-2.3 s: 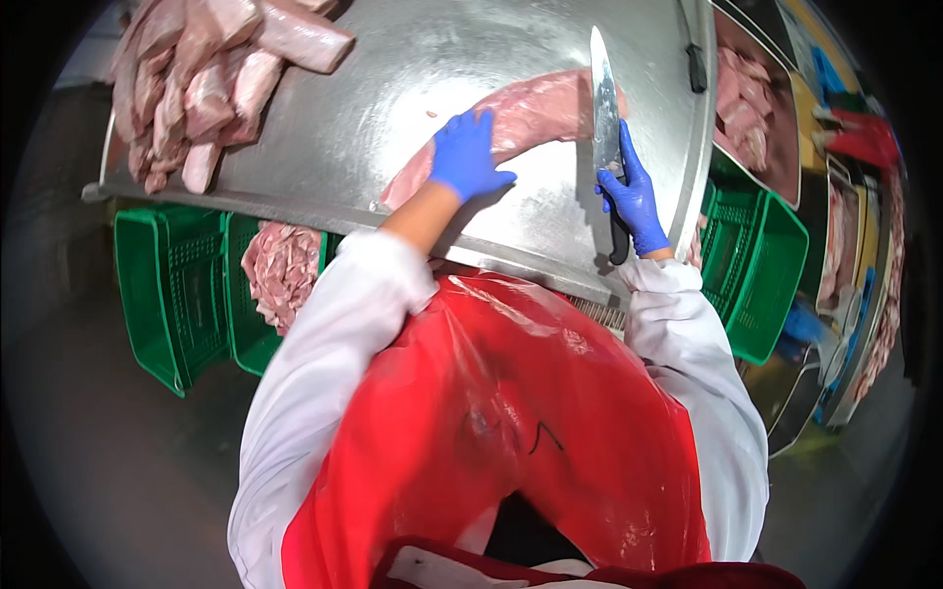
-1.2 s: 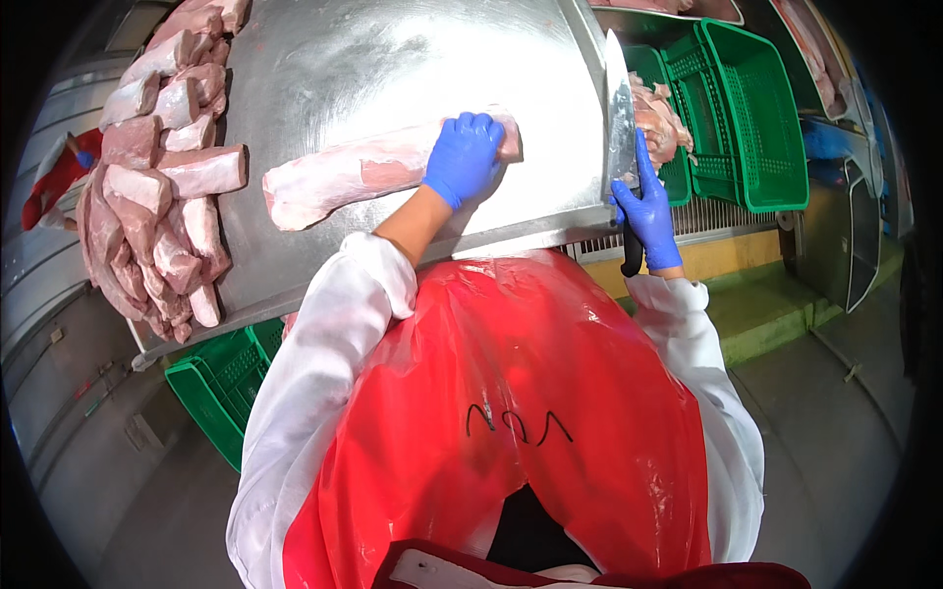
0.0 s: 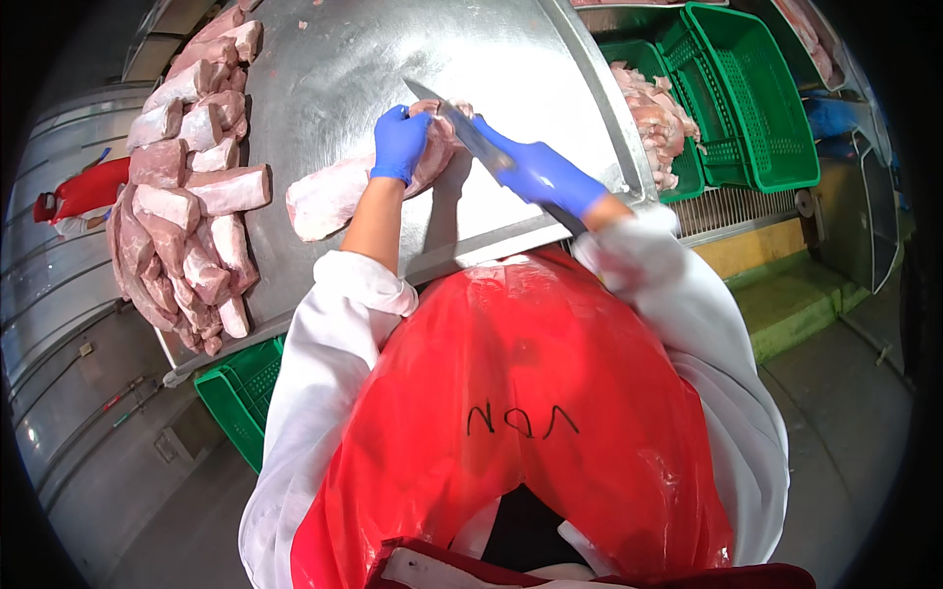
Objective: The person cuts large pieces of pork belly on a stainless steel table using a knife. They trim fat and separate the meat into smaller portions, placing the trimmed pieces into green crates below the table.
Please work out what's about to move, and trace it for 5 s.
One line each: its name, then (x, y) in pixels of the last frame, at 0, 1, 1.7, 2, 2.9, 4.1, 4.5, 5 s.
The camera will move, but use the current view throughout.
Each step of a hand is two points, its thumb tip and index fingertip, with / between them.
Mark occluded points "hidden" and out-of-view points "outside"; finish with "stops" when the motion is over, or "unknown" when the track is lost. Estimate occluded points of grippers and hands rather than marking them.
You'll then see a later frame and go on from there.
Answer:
large knife with black handle: (486, 150) (474, 141) (424, 173) (443, 228) (345, 191) (307, 307) (320, 178) (342, 172)
long pork loin: (380, 177) (393, 167) (379, 153) (380, 166) (300, 225) (286, 266) (286, 266) (336, 216)
wide strip of pork fat: hidden (423, 107) (380, 111) (358, 154) (264, 196) (162, 388) (308, 356) hidden
left hand: (424, 113)/(422, 123) (421, 81)/(417, 81) (387, 48)/(393, 43) (390, 43)/(403, 42) (197, 107)/(194, 127) (122, 449)/(123, 438) (319, 366)/(308, 368) (322, 220)/(326, 224)
right hand: (496, 165)/(473, 120) (486, 152)/(455, 108) (421, 179)/(407, 129) (426, 233)/(419, 186) (355, 210)/(347, 182) (318, 315)/(292, 286) (340, 190)/(306, 164) (360, 183)/(325, 153)

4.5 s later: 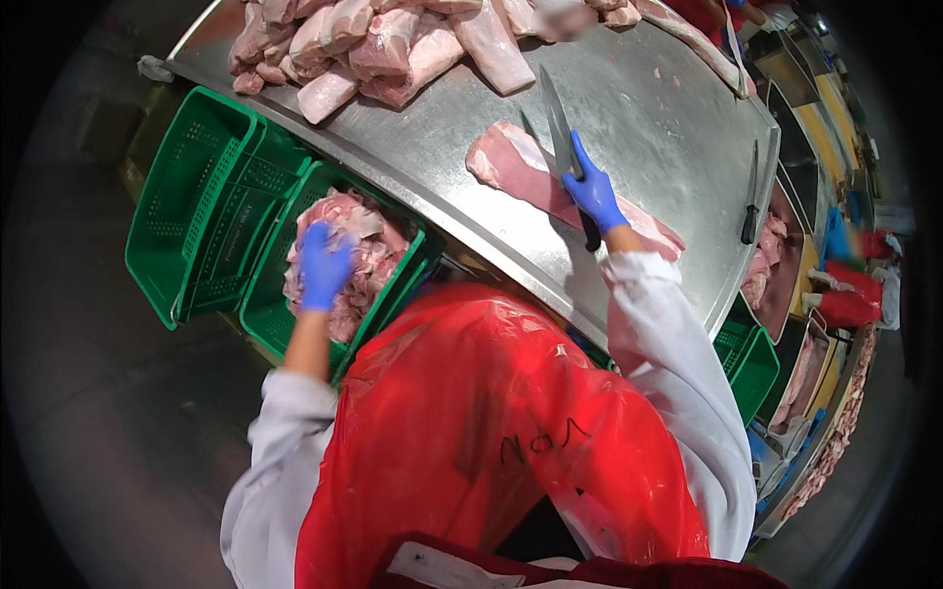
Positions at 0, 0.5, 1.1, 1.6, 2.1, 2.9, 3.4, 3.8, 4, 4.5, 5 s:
large knife with black handle: (567, 155) (581, 174) (522, 171) (554, 233) (497, 174) (683, 288) (669, 327) (681, 283) (674, 248) (652, 286) (647, 284)
long pork loin: (567, 199) (581, 206) (575, 198) (570, 200) (575, 207) (600, 219) (613, 245) (609, 237) (605, 237) (610, 239) (615, 235)
small pork scrap: hidden hidden (499, 161) (489, 169) (466, 172) hidden hidden hidden hidden hidden hidden
left hand: (347, 240)/(331, 229) (498, 158)/(491, 161) (496, 168)/(493, 167) (479, 161)/(474, 162) (460, 165)/(455, 166) (543, 176)/(548, 146) (674, 251)/(662, 232) (657, 225)/(647, 225) (659, 223)/(649, 222) (667, 223)/(660, 215) (677, 221)/(670, 214)
right hand: (565, 179)/(575, 136) (579, 195)/(592, 153) (536, 191)/(522, 157) (579, 265)/(565, 224) (514, 192)/(491, 161) (669, 295)/(699, 287) (661, 325)/(691, 321) (667, 292)/(695, 279) (669, 256)/(686, 234) (647, 298)/(660, 262) (642, 294)/(658, 260)

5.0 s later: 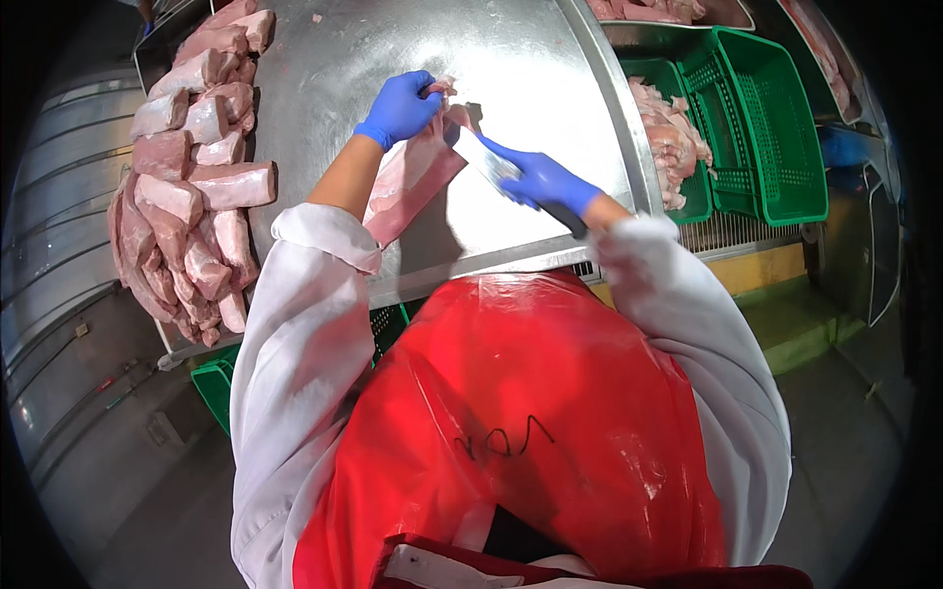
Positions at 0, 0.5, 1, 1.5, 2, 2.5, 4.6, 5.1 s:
large knife with black handle: (498, 169) (463, 146) (454, 168) (439, 184) (382, 168) (398, 219) (285, 311) (605, 253)
long pork loin: (407, 188) (401, 189) (394, 194) (381, 198) (365, 192) (353, 189) (340, 198) (340, 198)
long strip of fatty membrane: (439, 106) (439, 97) (404, 101) (378, 105) (352, 102) (295, 136) hidden (467, 142)
left hand: (438, 95)/(431, 97) (433, 90)/(431, 89) (394, 72)/(394, 67) (363, 58)/(367, 57) (326, 51)/(328, 52) (220, 77)/(224, 65) unknown
right hand: (503, 184)/(481, 137) (459, 153)/(444, 119) (469, 181)/(437, 147) (447, 190)/(419, 159) (401, 185)/(379, 153) (402, 219)/(374, 192) (301, 315)/(269, 288) (617, 287)/(600, 222)

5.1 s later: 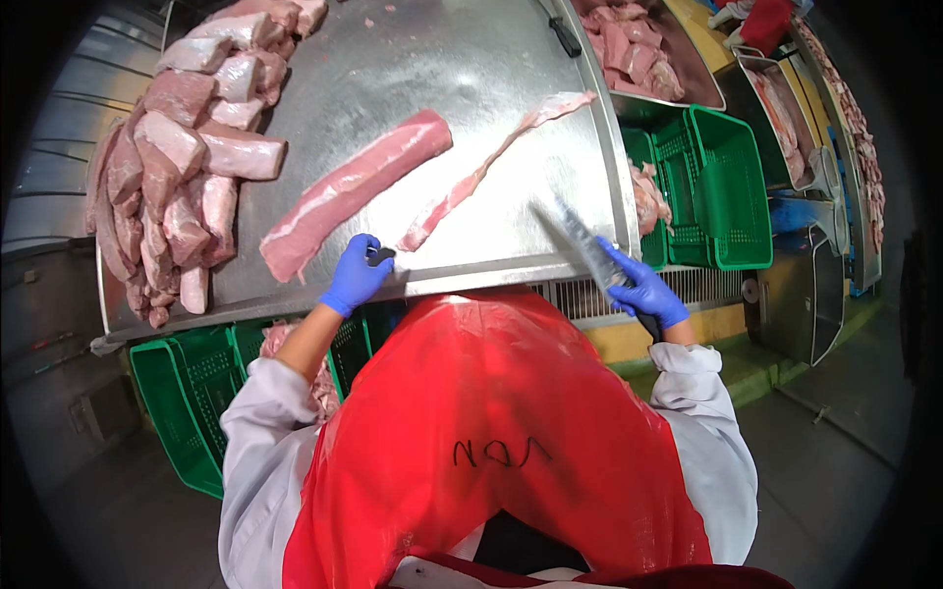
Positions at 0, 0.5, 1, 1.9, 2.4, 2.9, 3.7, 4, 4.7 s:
large knife with black handle: (598, 265) (527, 243) (463, 210) (511, 97) (701, 89) (427, 156) (432, 178) (494, 249) (406, 177)
long pork loin: (351, 187) (351, 187) (351, 187) (351, 187) (358, 169) (399, 175) (396, 185) (396, 185) (406, 172)
long strip of fatty membrane: (494, 158) (499, 159) (504, 147) (500, 128) (668, 128) hidden hidden hidden hidden
left hand: (392, 254)/(379, 240) (438, 228)/(431, 225) (475, 225)/(468, 229) (289, 314)/(266, 313) (359, 198)/(328, 183) (378, 240)/(344, 215) (316, 245)/(303, 245) (315, 208)/(305, 208) (378, 175)/(378, 176)
right hand: (607, 294)/(596, 241) (550, 261)/(528, 220) (491, 224)/(463, 201) (502, 94)/(525, 68) (695, 84)/(697, 51) (435, 166)/(422, 128) (452, 189)/(431, 159) (509, 253)/(490, 217) (410, 189)/(399, 152)

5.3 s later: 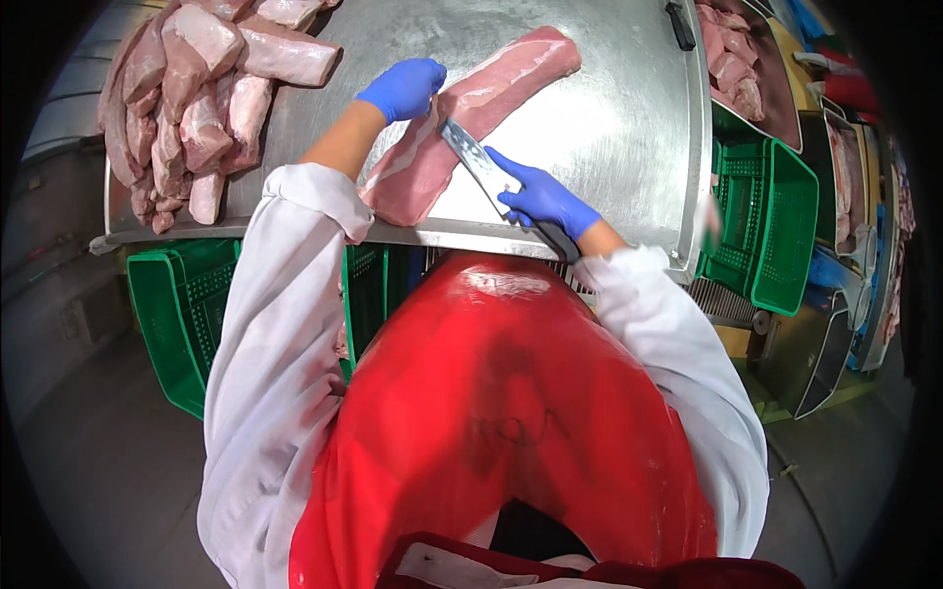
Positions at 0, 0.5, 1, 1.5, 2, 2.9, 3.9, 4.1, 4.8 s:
large knife with black handle: (495, 183) (466, 193) (422, 181) (390, 201) (398, 234) (372, 225) (633, 137) (627, 142) (549, 89)
long pork loin: (461, 115) (454, 117) (444, 126) (412, 139) (422, 135) (427, 131) (478, 114) (465, 114) (463, 118)
thin strip of sinew: (433, 110) (413, 113) (371, 128) (268, 175) (275, 246) hidden hidden hidden hidden
left hand: (427, 91)/(428, 90) (405, 83)/(412, 78) (358, 86)/(363, 82) (241, 163)/(238, 157) (201, 279)/(197, 276) (329, 207)/(327, 202) (542, 53)/(538, 43) (531, 47)/(527, 43) (519, 55)/(520, 53)
right hand: (494, 186)/(481, 141) (467, 198)/(456, 155) (432, 198)/(422, 154) (405, 218)/(391, 176) (421, 242)/(390, 200) (380, 233)/(356, 196) (622, 155)/(651, 127) (621, 144)/(648, 116) (550, 109)/(564, 70)

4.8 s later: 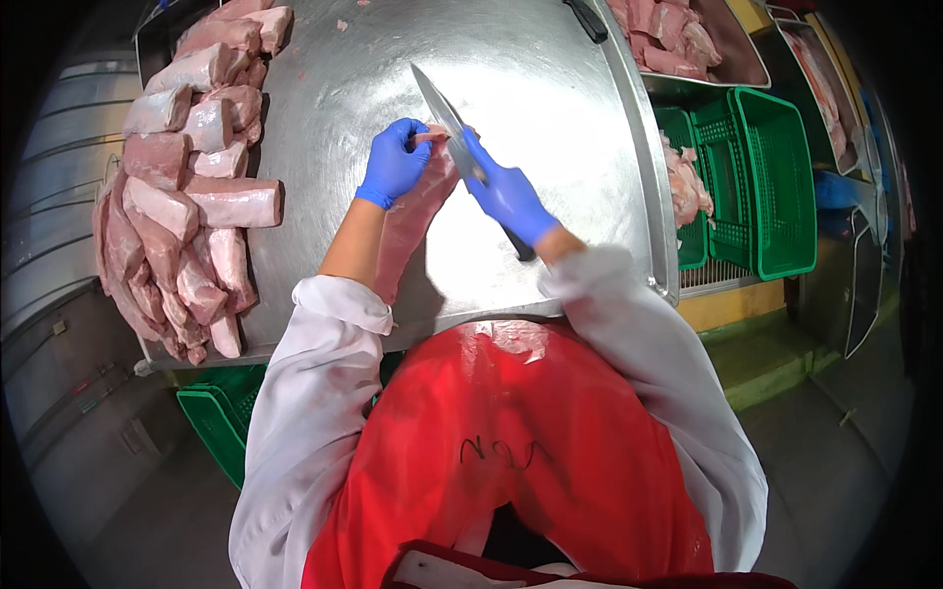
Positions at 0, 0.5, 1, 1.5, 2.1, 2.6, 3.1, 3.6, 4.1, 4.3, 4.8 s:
large knife with black handle: (469, 162) (455, 152) (441, 230) (429, 204) (402, 292) (366, 267) (372, 205) (456, 287) (577, 275) (601, 300) (670, 277)
long pork loin: (408, 214) (396, 214) (395, 225) (399, 227) (350, 253) (348, 254) (348, 254) hidden hidden hidden hidden
pink strip of pork trimming: hidden (439, 127) (423, 135) (404, 162) (251, 333) (251, 350) hidden hidden hidden hidden hidden
pork loin half: hidden hidden hidden hidden hidden hidden hidden (333, 251) outside outside hidden
pork loin half: hidden hidden hidden hidden hidden hidden hidden (404, 184) (404, 184) (401, 180) outside
left hand: (426, 141)/(427, 136) (435, 123)/(435, 116) (426, 111)/(428, 104) (425, 108)/(425, 105) (225, 357)/(216, 357) (228, 397)/(219, 396) (318, 352)/(290, 331) (333, 251)/(321, 232) (441, 87)/(405, 48) (412, 188)/(379, 159) outside
right hand: (477, 183)/(475, 136) (446, 172)/(455, 122) (441, 233)/(444, 183) (424, 222)/(424, 182) (410, 292)/(377, 263) (371, 273)/(350, 247) (382, 212)/(356, 174) (483, 301)/(455, 263) (574, 306)/(595, 257) (592, 331)/(620, 289) (650, 317)/(686, 284)

